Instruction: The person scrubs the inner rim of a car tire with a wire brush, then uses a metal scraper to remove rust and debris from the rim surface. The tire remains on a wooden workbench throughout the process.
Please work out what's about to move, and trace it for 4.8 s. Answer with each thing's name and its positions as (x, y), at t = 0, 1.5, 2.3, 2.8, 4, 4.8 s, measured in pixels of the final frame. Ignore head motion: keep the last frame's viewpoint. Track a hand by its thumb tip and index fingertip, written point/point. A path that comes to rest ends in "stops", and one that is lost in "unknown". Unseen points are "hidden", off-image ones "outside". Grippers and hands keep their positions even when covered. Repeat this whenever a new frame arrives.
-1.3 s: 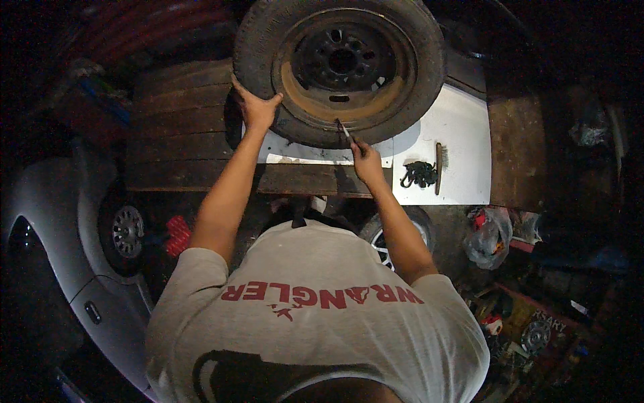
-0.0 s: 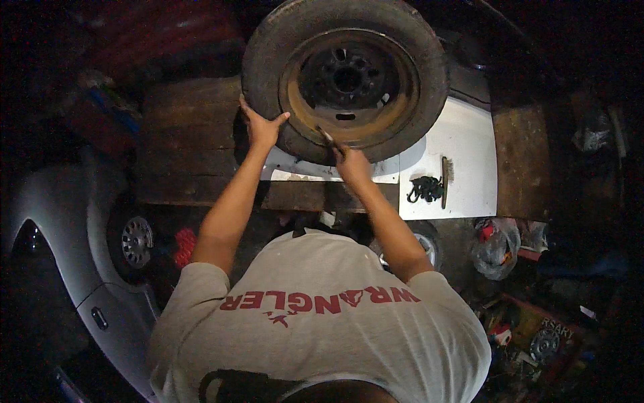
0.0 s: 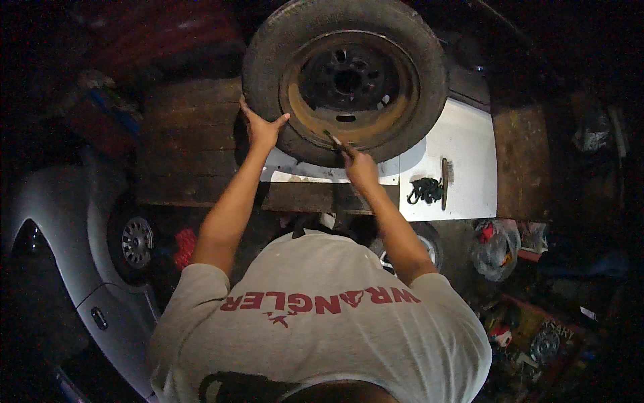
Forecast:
small wire brush: (338, 143) (310, 108) (311, 81) (360, 61) (377, 72) (358, 68)
left hand: (287, 115)/(239, 96) (277, 93)/(237, 66) (281, 92)/(240, 66) (281, 92)/(240, 65) (266, 98)/(241, 68) (265, 97)/(244, 69)
right hand: (342, 154)/(343, 149) (324, 130)/(315, 108) (315, 99)/(321, 85) (361, 75)/(365, 61) (363, 84)/(372, 75) (360, 77)/(367, 63)

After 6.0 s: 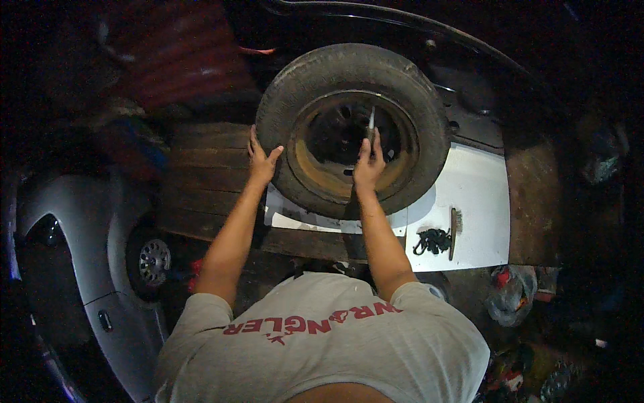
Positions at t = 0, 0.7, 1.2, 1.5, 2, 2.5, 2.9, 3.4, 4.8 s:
small wire brush: (371, 126) (321, 136) (310, 154) (329, 181) (325, 176) (331, 186) (355, 198) (358, 197) (381, 199)
left hand: (281, 147)/(251, 127) (266, 139)/(248, 128) (276, 153)/(246, 140) (284, 165)/(246, 149) (292, 162)/(245, 148) (293, 161)/(246, 146) (294, 160)/(247, 146) (297, 159)/(250, 146) (303, 162)/(260, 147)
right hand: (364, 141)/(374, 129) (322, 155)/(325, 135) (320, 169)/(318, 152) (334, 192)/(330, 177) (335, 191)/(332, 181) (342, 197)/(341, 187) (361, 206)/(361, 198) (362, 210)/(362, 202) (374, 213)/(381, 199)

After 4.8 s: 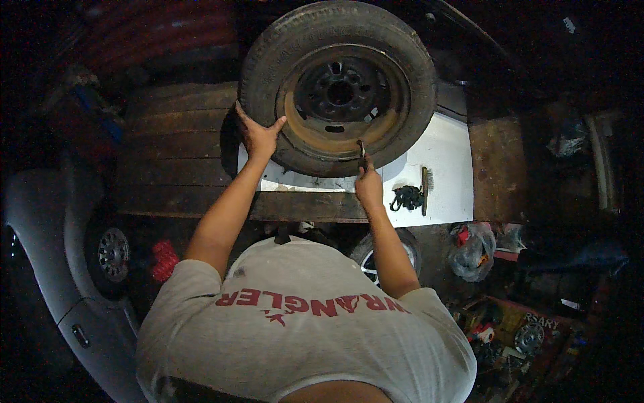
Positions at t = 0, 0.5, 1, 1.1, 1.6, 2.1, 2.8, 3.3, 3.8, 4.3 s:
small wire brush: (363, 156) (334, 165) (323, 164) (330, 160) (346, 160) (356, 156) (323, 143) (323, 140) (324, 146) (333, 150)
right hand: (357, 170)/(362, 156) (337, 175)/(341, 162) (327, 177)/(331, 162) (334, 174)/(336, 160) (343, 174)/(346, 160) (351, 172)/(355, 159) (327, 156)/(328, 149) (328, 153)/(329, 146) (331, 157)/(331, 151) (334, 160)/(335, 154)

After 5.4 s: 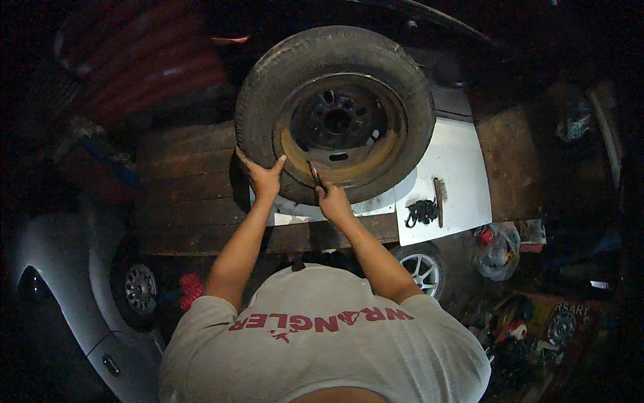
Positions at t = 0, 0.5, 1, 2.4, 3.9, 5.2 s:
small wire brush: (316, 175) (319, 174) (320, 173) (322, 169) (332, 171) (327, 176)
left hand: (285, 157)/(237, 148) (287, 157)/(237, 149) (286, 157)/(237, 148) (277, 159)/(225, 148) (276, 161)/(225, 155) (278, 166)/(228, 161)
right hand: (320, 189)/(324, 182) (325, 185)/(328, 180) (323, 185)/(326, 181) (332, 179)/(325, 170) (337, 180)/(335, 175) (333, 185)/(330, 177)

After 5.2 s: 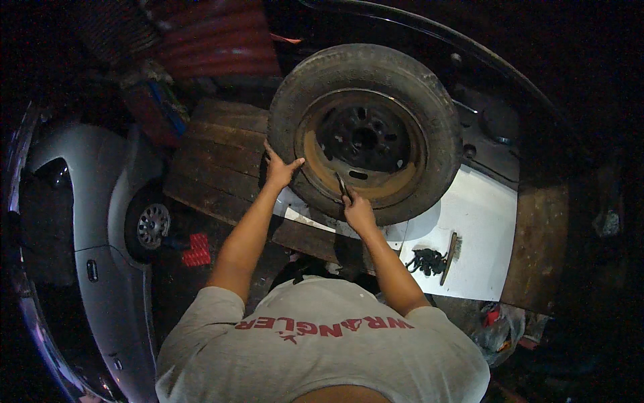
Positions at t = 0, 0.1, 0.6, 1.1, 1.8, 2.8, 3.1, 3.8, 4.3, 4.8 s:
small wire brush: (343, 186) (333, 169) (328, 159) (329, 152) (333, 163) (337, 174) (329, 162) (357, 190) (363, 188) (359, 183)
left hand: (303, 161)/(262, 140) (304, 157)/(263, 137) (303, 143)/(264, 115) (306, 134)/(275, 95) unknown
right hand: (345, 196)/(347, 189) (335, 179)/(337, 170) (329, 173)/(333, 159) (326, 161)/(332, 151) (333, 175)/(340, 166) (338, 184)/(343, 174) (329, 177)/(335, 166) (356, 200)/(359, 193) (362, 197)/(363, 190) (358, 191)/(361, 182)

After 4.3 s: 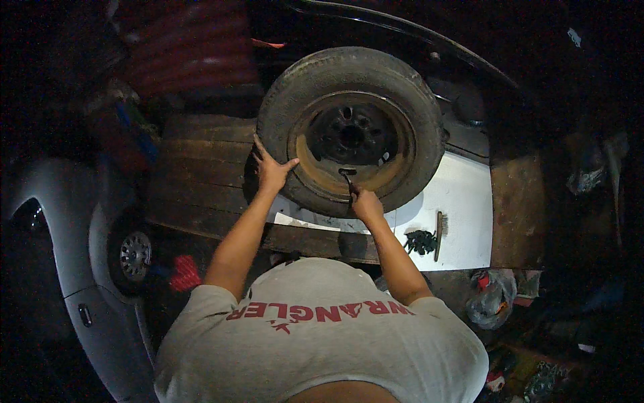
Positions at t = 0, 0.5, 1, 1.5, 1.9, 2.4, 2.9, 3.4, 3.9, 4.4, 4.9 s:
small wire brush: (351, 186) (346, 182) (332, 168) (332, 167) (355, 124) (368, 133) (366, 138) (364, 129) (352, 126) (374, 141) (376, 154)
left hand: (297, 161)/(252, 136) (299, 160)/(254, 136) (301, 161)/(255, 135) (300, 160)/(255, 136) (299, 161)/(255, 136) (295, 134)/(258, 99) (301, 126)/(271, 86) (302, 126)/(272, 86) (300, 126)/(271, 88) (298, 126)/(267, 90) (293, 145)/(256, 112)
right hand: (352, 195)/(352, 188) (347, 190)/(347, 181) (332, 176)/(332, 162) (335, 172)/(335, 166) (354, 130)/(362, 124) (364, 139)/(374, 131) (361, 138)/(369, 135) (359, 133)/(369, 130) (352, 141)/(361, 136) (371, 145)/(377, 144) (373, 157)/(382, 154)

